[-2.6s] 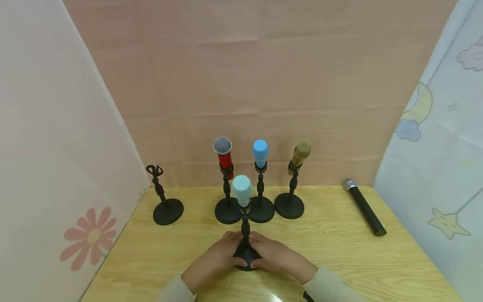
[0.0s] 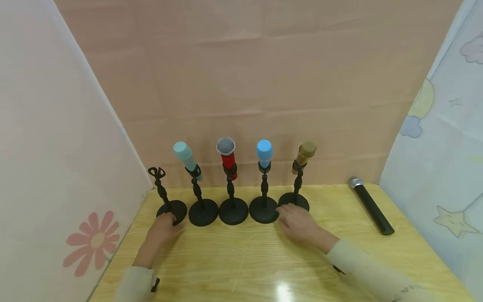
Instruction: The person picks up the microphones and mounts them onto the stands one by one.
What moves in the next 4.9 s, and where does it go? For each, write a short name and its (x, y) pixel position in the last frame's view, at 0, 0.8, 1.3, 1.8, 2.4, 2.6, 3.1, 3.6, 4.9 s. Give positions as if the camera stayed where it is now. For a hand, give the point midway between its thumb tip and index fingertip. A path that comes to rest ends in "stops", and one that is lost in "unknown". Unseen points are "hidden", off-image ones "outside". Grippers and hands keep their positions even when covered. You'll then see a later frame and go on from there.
black microphone stand: (165, 197) (165, 198) (164, 199) (168, 216) (208, 240) (217, 240) (238, 241) (259, 243) (274, 245)
black microphone with silver mesh head: (371, 206) (372, 204) (372, 204) (365, 199) (342, 203) (335, 203) (314, 203) (294, 202) (277, 212)
left hand: (181, 226) (172, 213) (171, 215) (176, 230) (215, 262) (224, 264) (245, 265) (264, 264) (279, 265)
right hand: (281, 217) (370, 203) (378, 206) (363, 198) (335, 204) (328, 205) (308, 205) (289, 205) (266, 211)

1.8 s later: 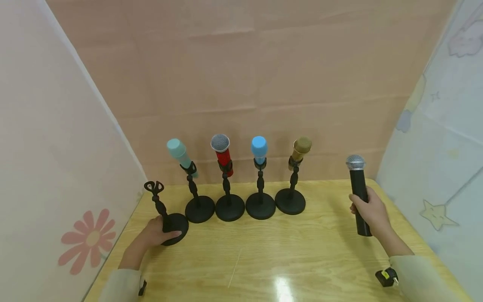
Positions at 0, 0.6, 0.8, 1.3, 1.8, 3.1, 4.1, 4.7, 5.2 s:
black microphone stand: (164, 214) (203, 237) (213, 238) (233, 238) (254, 239) (269, 242) stops
black microphone with silver mesh head: (360, 195) (336, 199) (329, 199) (308, 199) (288, 199) (271, 209) (273, 210) (273, 210) (278, 196)
left hand: (172, 227) (211, 259) (220, 261) (240, 261) (259, 260) (275, 261) (280, 241) (283, 237) (281, 228)
right hand: (359, 194) (330, 200) (323, 201) (303, 201) (284, 202) (261, 208) (272, 261) (273, 266) (273, 266)

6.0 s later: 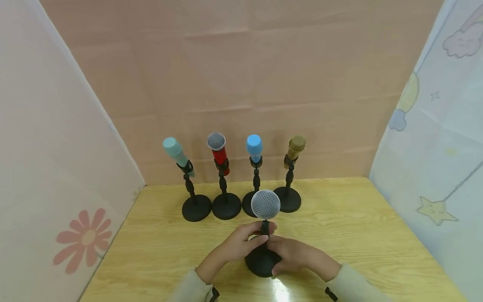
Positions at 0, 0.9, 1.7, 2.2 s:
black microphone stand: (264, 238) (265, 239) (234, 231) hidden
black microphone with silver mesh head: (265, 208) (267, 209) (229, 201) hidden
left hand: (276, 234) (278, 240) (246, 232) unknown
right hand: (270, 263) (269, 263) (268, 253) unknown

